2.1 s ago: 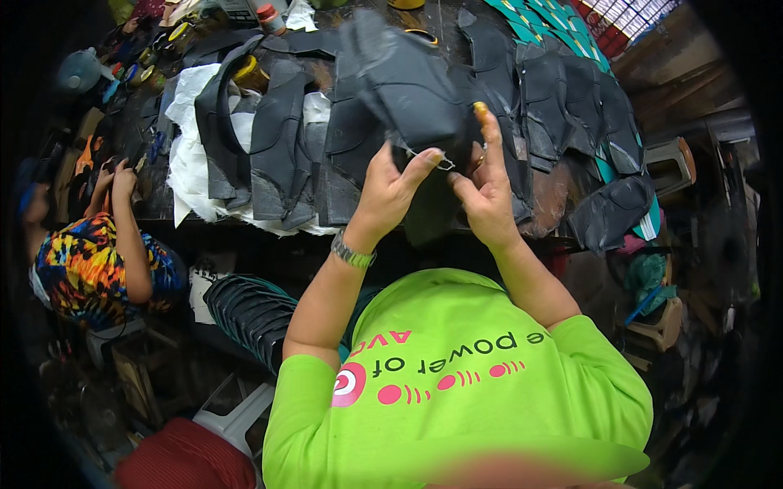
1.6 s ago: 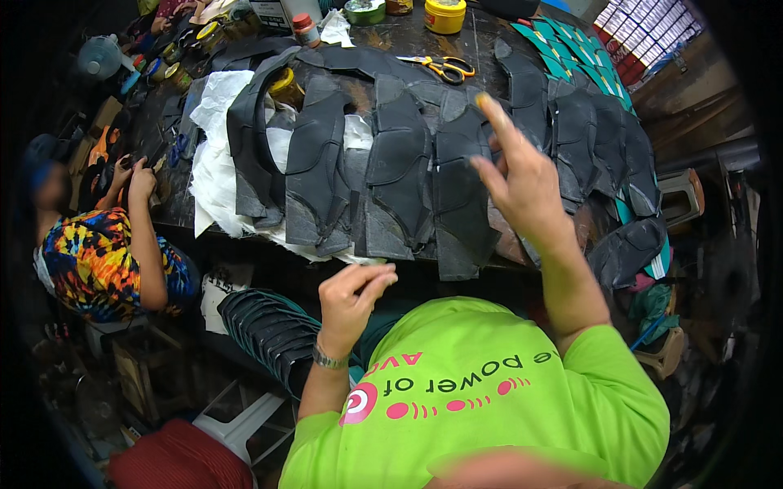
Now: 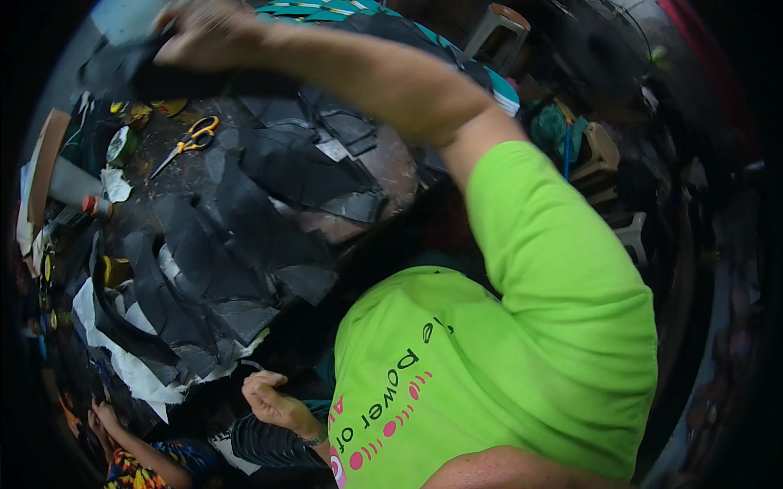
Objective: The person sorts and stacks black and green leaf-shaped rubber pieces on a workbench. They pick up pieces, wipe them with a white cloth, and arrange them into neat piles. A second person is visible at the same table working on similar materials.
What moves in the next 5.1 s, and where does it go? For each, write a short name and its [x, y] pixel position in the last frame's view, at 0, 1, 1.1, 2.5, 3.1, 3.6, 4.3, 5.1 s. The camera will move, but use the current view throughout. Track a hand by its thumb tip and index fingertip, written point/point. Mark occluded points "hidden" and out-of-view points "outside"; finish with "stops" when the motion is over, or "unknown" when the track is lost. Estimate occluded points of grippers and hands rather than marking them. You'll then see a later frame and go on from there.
black stitched shoe upper: [259, 230] [259, 230] [259, 230] [275, 274] [282, 262] [283, 256] [279, 255] [288, 251]
black stitched shoe upper: [165, 73] [504, 94] [504, 93] [491, 108] [493, 96] [482, 77] [468, 108] [462, 116]
left hand: [255, 381]/[273, 384] [327, 315]/[335, 330] [327, 315]/[335, 332] [321, 314]/[290, 289] [330, 301]/[300, 272] [335, 294]/[309, 267] [336, 294]/[309, 266] [338, 289]/[311, 260]
right hand: [176, 51]/[167, 41] [521, 73]/[535, 53] [521, 72]/[534, 53] [507, 92]/[525, 69] [510, 99]/[533, 66] [512, 106]/[530, 65] [494, 106]/[515, 80] [486, 112]/[511, 81]

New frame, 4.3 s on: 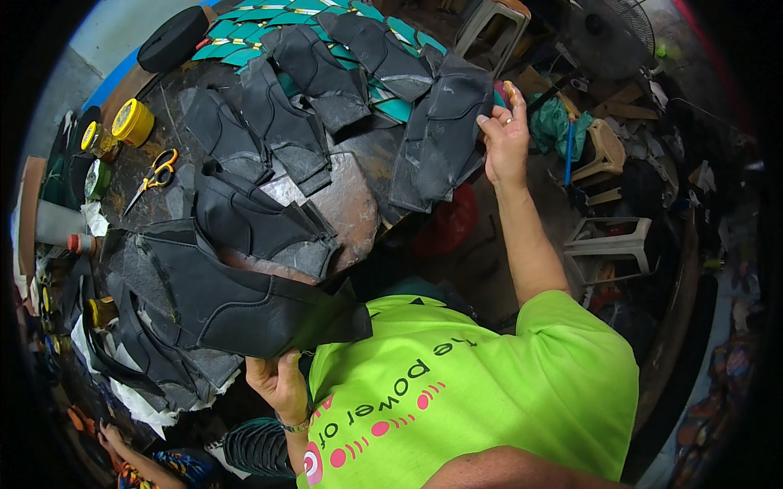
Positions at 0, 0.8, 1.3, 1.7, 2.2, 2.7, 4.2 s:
black stitched shoe upper: [239, 306] [248, 302] [250, 292] [254, 290] [253, 283] [252, 252] [286, 241]
black stitched shoe upper: [447, 122] [440, 132] [441, 130] [441, 131] [431, 139] stops
black stitched shoe upper: [377, 51] [377, 51] [377, 51] [377, 51] [377, 51] [369, 48] [388, 83]
left hand: [291, 352]/[261, 327] [292, 348]/[261, 322] [298, 346]/[274, 317] [299, 341]/[274, 315] [303, 336]/[281, 311] [285, 307]/[268, 280] [268, 270]/[260, 252]
right hand: [479, 119]/[506, 84] [469, 125]/[501, 86] [468, 127]/[498, 86] [471, 131]/[495, 83] [403, 58]/[412, 6] [387, 50]/[381, 10] [393, 28]/outside

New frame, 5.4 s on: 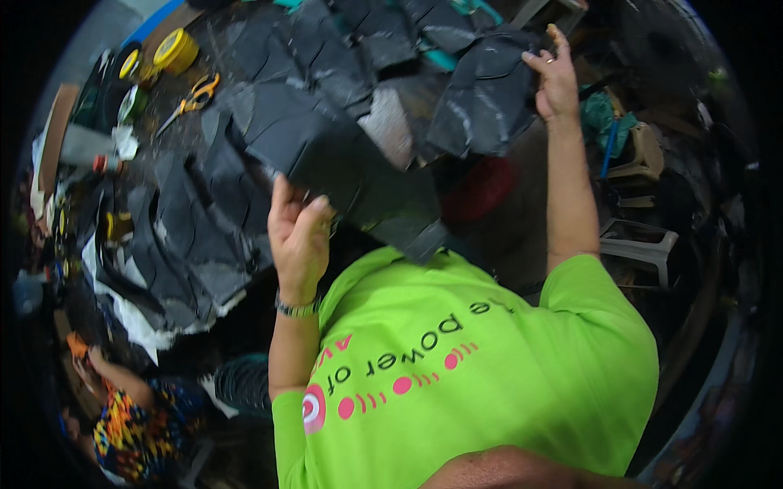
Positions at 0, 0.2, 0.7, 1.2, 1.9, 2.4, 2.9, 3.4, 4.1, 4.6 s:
black stitched shoe upper: [328, 156] [319, 118] outside [417, 12] [425, 2] stops
black stitched shoe upper: [487, 92] [495, 74] [527, 86] [554, 94] [476, 76] [475, 80] [475, 83] stops
left hand: [320, 200]/[302, 157] [309, 169]/[285, 121] outside outside [398, 14]/[403, 12] [422, 139]/[382, 56] [450, 162]/[421, 70] [323, 119]/[257, 82] [147, 145]/[143, 142] [141, 132]/[138, 137]
right hand: [523, 57]/[546, 26] [535, 55]/[559, 27] [567, 73]/[596, 52] [590, 91]/[618, 75] [499, 57]/[534, 19] [435, 68]/outside [459, 100]/[418, 39] [323, 113]/[286, 86] [233, 124]/[258, 30] [230, 104]/[244, 37]

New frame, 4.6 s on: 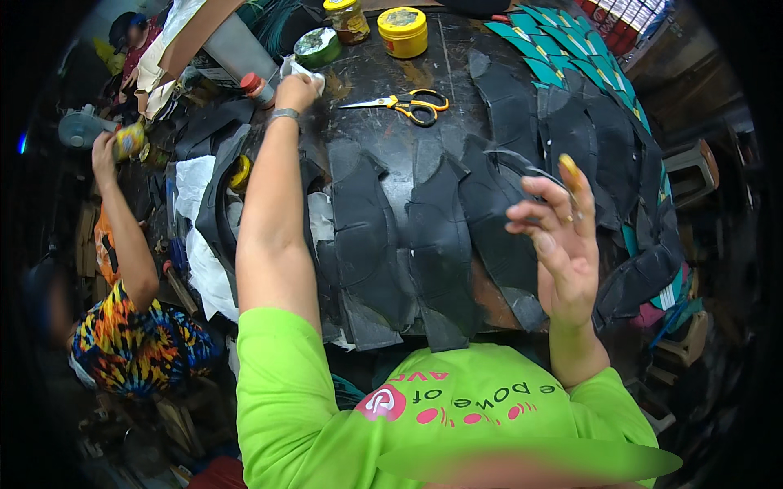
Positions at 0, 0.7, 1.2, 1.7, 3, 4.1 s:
small white rag: [303, 76] [458, 389] [446, 390] [468, 424] [445, 380] [439, 481]
left hand: [314, 81]/[306, 82] [443, 365]/[446, 304] [455, 375]/[458, 357] [446, 431]/[452, 426] [429, 362]/[449, 333] [398, 488]/[420, 457]
right hand: [542, 235]/[572, 158] [465, 361]/[442, 334] [463, 379]/[451, 380] [496, 424]/[450, 436] [486, 382]/[468, 361] [499, 454]/[554, 414]

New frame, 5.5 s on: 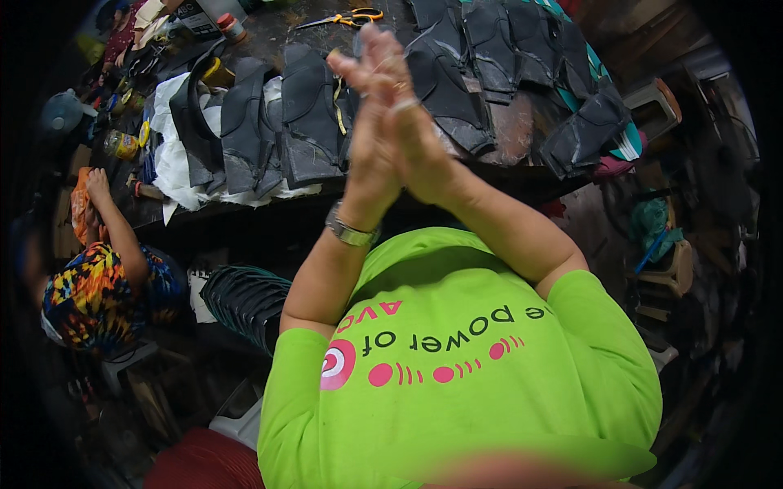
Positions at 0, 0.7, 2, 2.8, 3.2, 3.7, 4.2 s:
curved black shoe upper bundle: [193, 120] [193, 120] [193, 120] [193, 120] [193, 120] [181, 119] [176, 90]
left hand: [364, 113]/[356, 55] [300, 158]/[283, 128] [292, 261]/[280, 236] [208, 252]/[196, 230] [201, 262]/[204, 244] [228, 265]/[255, 265] [236, 209]/[206, 215]
right hand: [381, 124]/[346, 54] [414, 76]/[332, 84] [306, 296]/[282, 267] [262, 279]/[209, 250] [184, 136]/[192, 67] [186, 102]/[194, 48] [210, 20]/outside

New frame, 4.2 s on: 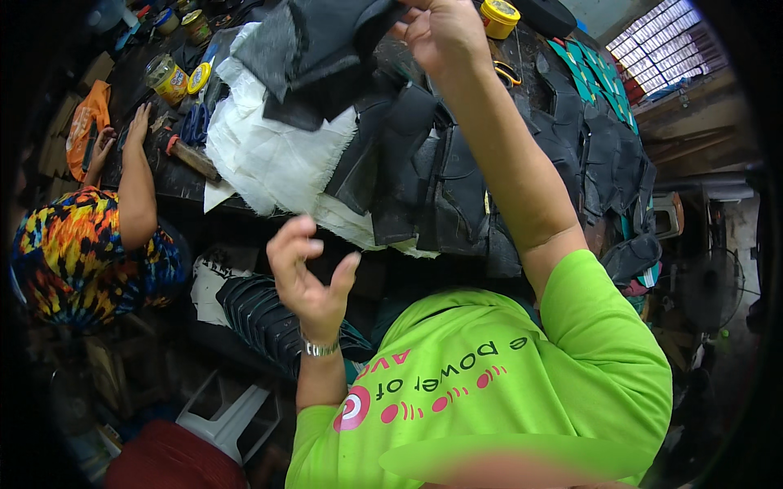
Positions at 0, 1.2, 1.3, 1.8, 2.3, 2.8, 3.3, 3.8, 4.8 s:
curved black shoe upper bundle: [321, 51] [443, 37] [443, 37] [443, 37] [443, 37] [443, 37] [443, 37] [443, 37] hidden
black shoe upper bundle: [373, 147] [373, 147] [373, 147] [382, 137] [395, 126] [464, 23] [452, 46] [459, 59] [459, 59]
black shoe upper bundle: [459, 183] [459, 183] [459, 183] [459, 183] [459, 183] [459, 183] [459, 183] [459, 183] [475, 106]
left hand: [357, 252]/[313, 245] [350, 203]/[330, 179] [361, 190]/[338, 160] [359, 177]/[341, 149] [355, 170]/[337, 140] [347, 183]/[331, 153] [340, 199]/[334, 179] [436, 200]/[419, 156] [497, 167]/[410, 80]
right hand: outside [423, 73]/[433, 29] [397, 106]/[411, 55] [378, 109]/[419, 49] [390, 69]/[429, 54] outside [449, 17]/[479, 3] [475, 108]/[478, 68] [516, 102]/[521, 46]

